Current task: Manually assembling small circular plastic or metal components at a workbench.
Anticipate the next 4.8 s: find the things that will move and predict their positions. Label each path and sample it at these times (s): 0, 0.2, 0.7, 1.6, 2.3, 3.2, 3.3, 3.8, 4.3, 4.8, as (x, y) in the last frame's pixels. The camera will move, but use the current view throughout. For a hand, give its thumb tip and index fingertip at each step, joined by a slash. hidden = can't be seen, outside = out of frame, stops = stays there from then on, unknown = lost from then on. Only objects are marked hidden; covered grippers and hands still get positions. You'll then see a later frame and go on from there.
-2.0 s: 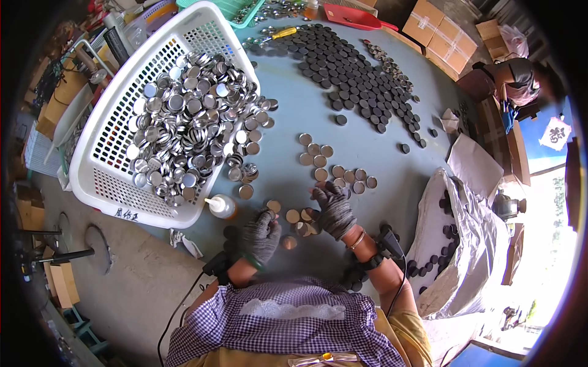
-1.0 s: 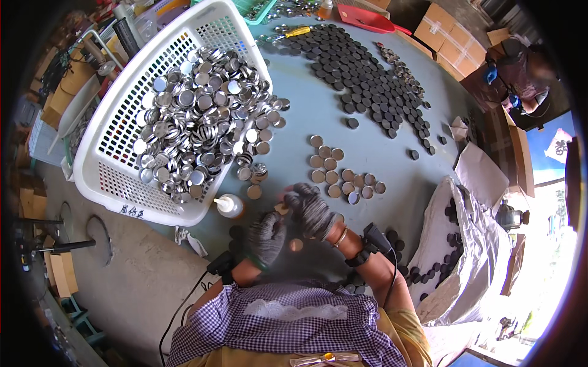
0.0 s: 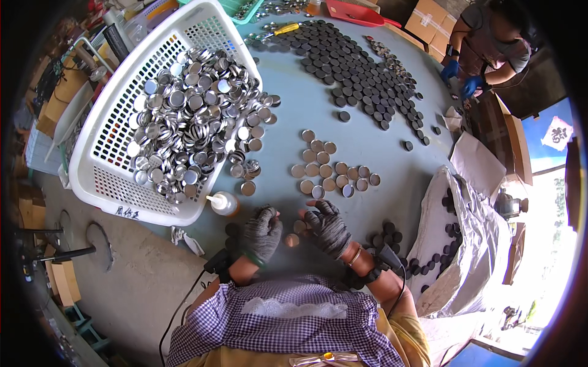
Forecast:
round silver metal cap: (300, 227) (300, 227) (305, 217) (306, 217) (306, 217) (306, 217) (306, 217) (306, 217) (308, 214) (314, 200)
right hand: (305, 229)/(302, 212) (303, 231)/(299, 215) (307, 216)/(305, 201) (308, 220)/(309, 203) (312, 202)/(316, 185) (311, 196)/(311, 182) (314, 195)/(316, 180) (345, 217)/(340, 205) (309, 221)/(307, 208) (321, 235)/(319, 221)

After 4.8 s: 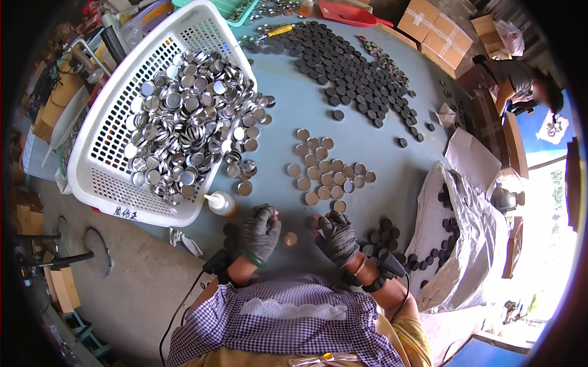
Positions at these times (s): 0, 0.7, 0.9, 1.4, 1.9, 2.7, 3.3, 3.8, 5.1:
copper-tinted metal cap: (290, 239) (290, 239) (290, 239) (289, 239) (309, 225) stops
round silver metal cap: (316, 223) (298, 212) (309, 204) (310, 200) stops
right hand: (319, 233)/(317, 219) (303, 219)/(304, 194) (310, 212)/(310, 190) (292, 241)/(289, 226) (309, 224)/(309, 213) (316, 150)/(315, 142) (318, 156)/(317, 142) (316, 159)/(314, 142) (307, 147)/(299, 132)

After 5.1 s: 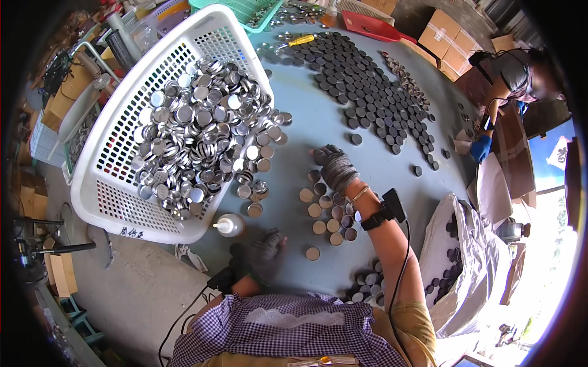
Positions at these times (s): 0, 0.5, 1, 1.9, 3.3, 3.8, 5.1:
copper-tinted metal cap: (312, 253) (312, 253) (312, 253) (312, 253) (334, 239) (345, 221) (345, 219)
left hand: (281, 242)/(282, 237) (283, 242)/(283, 237) (283, 241)/(282, 232) (323, 210)/(313, 183) (309, 236)/(307, 202) (309, 222)/(304, 189) (307, 224)/(299, 192)
right hand: (319, 168)/(312, 151) (331, 175)/(331, 162) (388, 190)/(389, 185) (375, 205)/(376, 201) (333, 257)/(330, 252) (344, 231)/(343, 226) (360, 225)/(359, 216)

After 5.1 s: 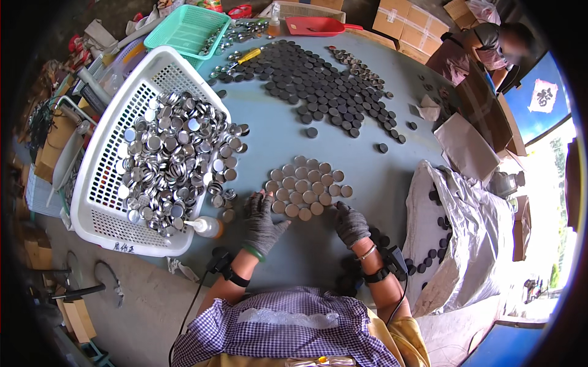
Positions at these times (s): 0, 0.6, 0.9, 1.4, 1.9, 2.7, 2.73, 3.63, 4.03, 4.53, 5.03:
handful of black plastic discs: hidden hidden hidden hidden hidden (420, 206) (420, 209) (383, 224) (385, 257) (367, 267) (375, 263)
left hand: (285, 222)/(270, 193) (300, 226)/(291, 202) (315, 245)/(316, 223) (317, 252)/(319, 232) (322, 255)/(320, 234) (322, 257)/(322, 236) (323, 257)/(323, 236) (349, 244)/(357, 219) (353, 247)/(363, 222) (355, 245)/(367, 222) (363, 236)/(373, 218)
right hand: (338, 213)/(336, 205) (375, 235)/(382, 226) (376, 236)/(383, 229) unknown

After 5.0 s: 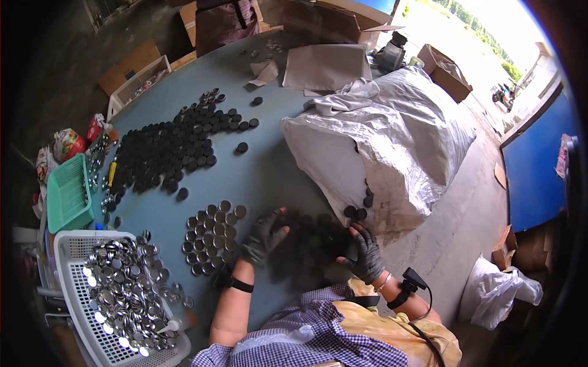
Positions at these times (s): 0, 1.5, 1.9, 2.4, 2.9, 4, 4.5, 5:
white squeeze glue bottle: (182, 322) (182, 322) (182, 322) (186, 318) (248, 321) (257, 318) (264, 308) (261, 308)
small white rag: (204, 359) (204, 359) (204, 359) (204, 359) (204, 359) (231, 332) (234, 326) (225, 329)
handful of black plastic discs: (312, 244) (252, 288) (239, 308) stops
left hand: (288, 229)/(283, 208) (262, 295)/(241, 279) (212, 317)/(181, 323) (193, 310)/(172, 316) (261, 325)/(231, 315) (227, 345)/(222, 342) (230, 340)/(227, 334) (233, 344)/(227, 337)
right hand: (336, 262)/(347, 231) (280, 282)/(262, 262) (300, 229)/(297, 215) (281, 249)/(275, 240) (252, 318)/(236, 311) (266, 323)/(249, 297) (271, 315)/(258, 286) (267, 318)/(257, 285)

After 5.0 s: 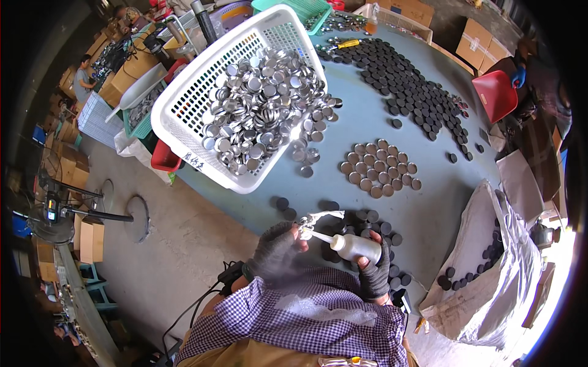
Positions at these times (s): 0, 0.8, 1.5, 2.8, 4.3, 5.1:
white squeeze glue bottle: (356, 248) (353, 248) (364, 246) hidden (369, 247) (385, 245)
small white rag: (311, 223) (308, 224) (319, 232) (321, 232) (318, 233) (293, 204)
left hand: (296, 238)/(299, 228) (295, 233)/(295, 225) (316, 235)/(315, 225) (321, 240)/(320, 230) (313, 236)/(310, 227) (285, 215)/(285, 210)
right hand: (361, 259)/(370, 232) (353, 263)/(371, 232) (367, 260)/(381, 226) unknown

